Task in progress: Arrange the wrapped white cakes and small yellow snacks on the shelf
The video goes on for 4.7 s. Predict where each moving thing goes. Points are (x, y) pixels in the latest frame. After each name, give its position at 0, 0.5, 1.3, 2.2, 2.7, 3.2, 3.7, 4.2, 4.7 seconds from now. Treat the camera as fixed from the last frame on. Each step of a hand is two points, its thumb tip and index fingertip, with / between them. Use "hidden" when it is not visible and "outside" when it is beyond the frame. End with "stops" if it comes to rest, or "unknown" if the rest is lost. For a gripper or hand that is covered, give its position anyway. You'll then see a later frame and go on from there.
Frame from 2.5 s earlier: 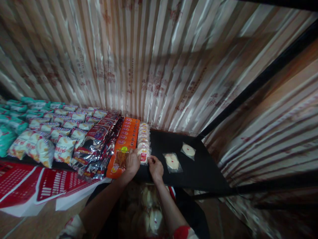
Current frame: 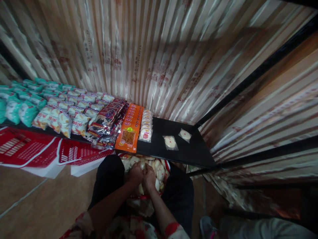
wrapped round white cake with red label: hidden hidden hidden (148, 168) (145, 163) (145, 155) (148, 150) (146, 143) (146, 139)
left hand: (141, 169)/(140, 163) (139, 169)/(140, 167) (139, 168)/(140, 160) (145, 167)/(145, 163) (142, 162)/(142, 160) (142, 155)/(141, 155) (142, 149)/(142, 148) (141, 144)/(141, 141) (141, 141)/(142, 137)
right hand: (146, 169)/(145, 164) (146, 169)/(144, 169) (146, 170)/(144, 172) (152, 165)/(153, 165) (154, 154)/(148, 158) unknown

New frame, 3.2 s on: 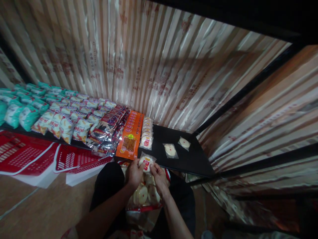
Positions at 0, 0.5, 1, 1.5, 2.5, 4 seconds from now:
wrapped round white cake with red label: (146, 163) (149, 158) (147, 150) (147, 147) (147, 143) (146, 143)
left hand: (143, 163)/(142, 163) (143, 157)/(143, 155) (142, 152)/(142, 148) (142, 149)/(142, 144) (143, 146)/(142, 141) (146, 160)/(148, 158)

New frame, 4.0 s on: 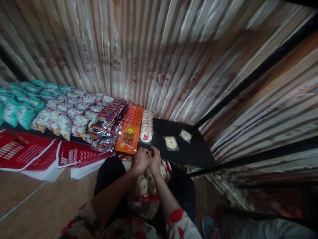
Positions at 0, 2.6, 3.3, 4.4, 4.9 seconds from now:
wrapped round white cake with red label: hidden (148, 164) (155, 159) (166, 128) (163, 121)
left hand: (146, 154)/(148, 151) (145, 160)/(146, 161) (150, 157)/(151, 158) (164, 129)/(163, 130) (166, 121)/(164, 122)
right hand: (151, 152)/(151, 147) (150, 166)/(148, 161) (159, 153)/(159, 152) (170, 126)/(169, 126) (166, 119)/(165, 119)

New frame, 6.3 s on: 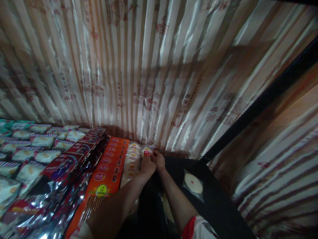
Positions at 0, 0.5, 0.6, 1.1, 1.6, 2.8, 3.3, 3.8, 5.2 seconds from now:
wrapped round white cake with red dot and label: (167, 208) (167, 208) (167, 208) (166, 200) (165, 229) outside outside outside (155, 175)
left hand: (152, 161)/(150, 158) (155, 168)/(155, 167) (155, 172)/(157, 171) (164, 203)/(167, 203) outside/(165, 235) outside outside (141, 238)/(146, 231) (155, 191)/(149, 173)
right hand: (152, 154)/(150, 153) (154, 162)/(153, 158) (155, 167)/(152, 163) (166, 193)/(162, 186) (167, 232)/(163, 219) outside outside outside (158, 178)/(157, 176)

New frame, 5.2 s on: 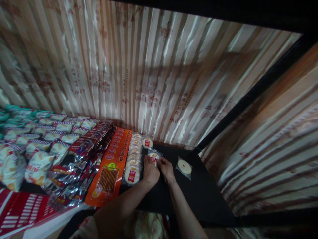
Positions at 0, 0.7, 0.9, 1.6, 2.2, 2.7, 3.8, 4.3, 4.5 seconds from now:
wrapped round white cake with red dot and label: (154, 158) (150, 151) (150, 149) (148, 145) stops
left hand: (154, 168)/(149, 157) (153, 160)/(149, 151) (154, 158)/(150, 149) (152, 156)/(148, 147) (153, 154)/(150, 148) (155, 163)/(156, 162) (129, 230)/(135, 224) (120, 235)/(122, 216) (122, 231)/(126, 216)
right hand: (156, 159)/(156, 159) (154, 150)/(152, 150) (153, 149)/(152, 149) (152, 146)/(152, 146) (153, 147)/(154, 145) (155, 159)/(154, 156) (139, 224)/(132, 215) (130, 235)/(128, 221) (126, 237)/(126, 220)

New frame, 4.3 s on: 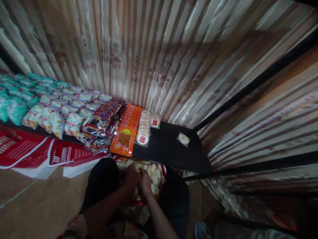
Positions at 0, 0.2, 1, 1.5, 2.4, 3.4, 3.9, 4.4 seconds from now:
wrapped round white cake with red label: hidden hidden (143, 172) (144, 171) (154, 167) (160, 150) (162, 144) (162, 135)
left hand: (135, 173)/(135, 164) (136, 171)/(138, 165) (139, 170)/(142, 164) (139, 168)/(143, 166) (147, 165)/(149, 164) (154, 150)/(155, 150) unknown
right hand: (141, 174)/(139, 168) (139, 174)/(138, 167) (146, 171)/(143, 168) (151, 168)/(147, 166) (155, 158)/(152, 161) (166, 150)/(163, 149) (167, 144)/(165, 144) (165, 136)/(164, 136)

